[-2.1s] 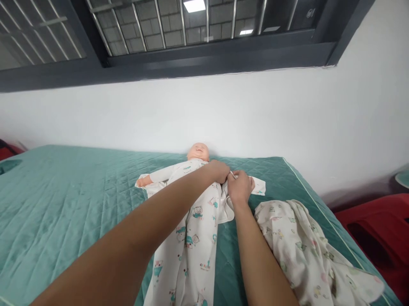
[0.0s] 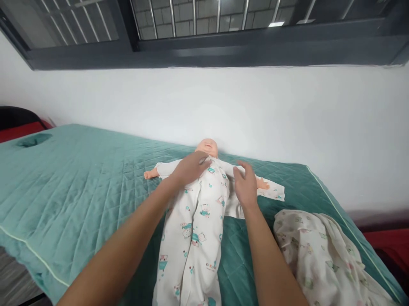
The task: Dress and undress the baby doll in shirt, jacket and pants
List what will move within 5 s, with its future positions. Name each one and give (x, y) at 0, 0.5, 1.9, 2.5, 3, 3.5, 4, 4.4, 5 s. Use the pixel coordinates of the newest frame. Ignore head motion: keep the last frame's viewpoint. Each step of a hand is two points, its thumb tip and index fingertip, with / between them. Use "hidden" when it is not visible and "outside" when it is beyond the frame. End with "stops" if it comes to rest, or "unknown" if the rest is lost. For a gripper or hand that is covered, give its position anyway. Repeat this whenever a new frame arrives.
white pants with teal print: (194, 229) (185, 223) (178, 249) (180, 255) (183, 252) (187, 235) (186, 249) (183, 256) (183, 262)
left hand: (212, 161)/(212, 158) (203, 165)/(200, 159) (185, 193)/(179, 189) (179, 192)/(178, 193) (175, 192)/(176, 191) (182, 180)/(185, 178) (177, 210)/(174, 218) (177, 209)/(178, 206) (178, 228)/(170, 236)
right hand: (236, 167)/(237, 161) (206, 176)/(212, 161) (209, 192)/(213, 193) (199, 216)/(212, 220) (208, 211)/(221, 218) (209, 205)/(217, 200) (210, 205)/(221, 209) (204, 213)/(225, 225) (199, 215)/(217, 227)

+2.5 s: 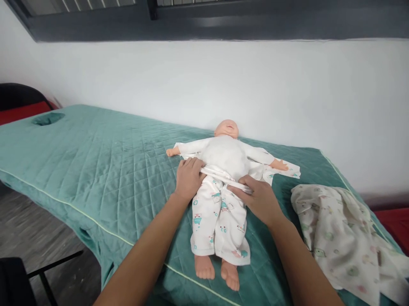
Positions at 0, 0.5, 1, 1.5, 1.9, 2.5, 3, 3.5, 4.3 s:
white pants with teal print: (220, 212) (221, 210) (222, 198) (222, 207) (222, 208) (222, 212) (221, 214) (221, 221) (222, 216)
left hand: (205, 168)/(204, 168) (201, 168)/(203, 166) (207, 157)/(210, 155) (207, 181)/(205, 187) (206, 181)/(206, 178) (212, 194)/(203, 201) (213, 213)/(206, 196) (213, 226)/(203, 210) (210, 229)/(210, 202)
right hand: (229, 185)/(239, 190) (236, 182)/(247, 189) (236, 178)/(241, 175) (236, 178)/(246, 182) (235, 183)/(253, 193) (230, 184)/(245, 195) (237, 199)/(244, 211) (237, 205)/(243, 217) (233, 231)/(236, 211)

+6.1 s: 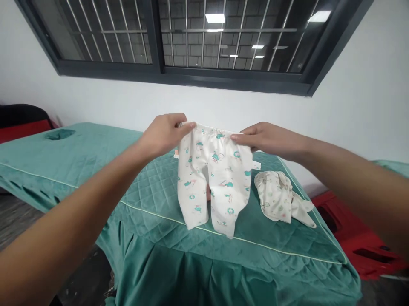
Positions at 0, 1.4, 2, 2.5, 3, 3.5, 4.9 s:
baby doll: hidden (191, 147) (153, 146) stops
white pants with teal print: (213, 172) (178, 180) (178, 180) (183, 184) (224, 172) (215, 181) hidden
white shirt with teal print: (235, 164) (235, 164) (235, 164) (209, 161) (234, 162) (205, 172) hidden
left hand: (194, 123)/(181, 133) (183, 139)/(189, 146) (142, 139)/(141, 145) (181, 182)/(185, 174) (213, 161)/(215, 162) (218, 192)/(222, 176) unknown

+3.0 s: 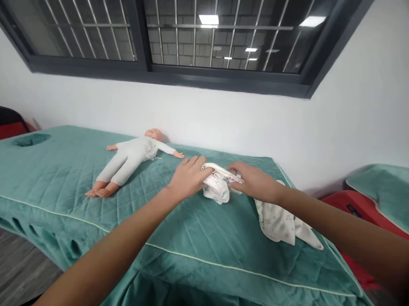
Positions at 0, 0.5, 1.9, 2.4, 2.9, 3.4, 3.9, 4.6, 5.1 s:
white pants with teal print: (216, 187) (205, 201) hidden outside outside stops
white shirt with teal print: (227, 176) (189, 196) hidden outside hidden hidden hidden (19, 303) (19, 303)
cream floral wrap shirt: (281, 221) (281, 221) (281, 221) (281, 221) (281, 221) (271, 207) (208, 182) (197, 190) (197, 188)
left hand: (204, 173)/(206, 174) (208, 216)/(212, 196) unknown
right hand: (228, 183)/(226, 173) (208, 190)/(201, 189) unknown

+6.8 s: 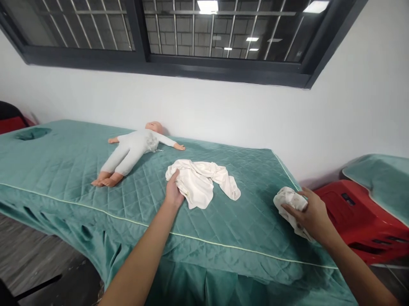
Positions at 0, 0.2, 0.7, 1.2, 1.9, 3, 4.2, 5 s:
cream floral wrap shirt: (199, 180) (199, 181) (197, 177) (196, 179) (223, 196) (213, 186) (215, 176) (216, 178)
cream floral pants: (292, 208) (291, 209) (301, 216) stops
left hand: (181, 169)/(183, 166) (181, 170)/(183, 166) (181, 155)/(184, 155) (179, 146)/(187, 142) (180, 154)/(178, 151) (203, 169)/(197, 158) (210, 172)/(204, 165) (210, 177)/(206, 171)
right hand: (285, 201)/(293, 193) (282, 201)/(286, 188) (239, 182)/(238, 166) (213, 155)/(208, 155) (262, 160)/(252, 159) (224, 173)/(230, 167) (219, 174)/(225, 167) (245, 176)/(250, 170)

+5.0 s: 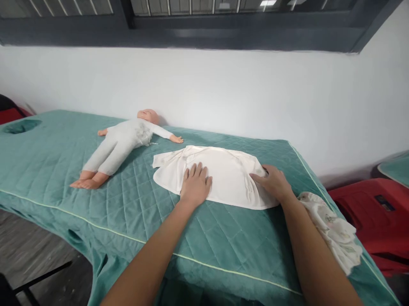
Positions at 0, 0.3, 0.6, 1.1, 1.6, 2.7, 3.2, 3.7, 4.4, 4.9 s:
left hand: (209, 178)/(206, 169) (209, 178)/(206, 170) (209, 179)/(206, 170) (209, 178)/(207, 171) (209, 178)/(207, 170) (206, 153)/(200, 147) (206, 161)/(197, 153) (176, 169)/(178, 162) (158, 160)/(161, 156) (156, 155)/(159, 147)
right hand: (253, 175)/(260, 168) (260, 182)/(259, 166) (282, 171)/(282, 160) (259, 171)/(261, 168) (264, 168)/(262, 163) (221, 160)/(231, 154) (217, 166)/(226, 158) (208, 201)/(215, 184) (192, 154)/(193, 150) (189, 152)/(192, 148)

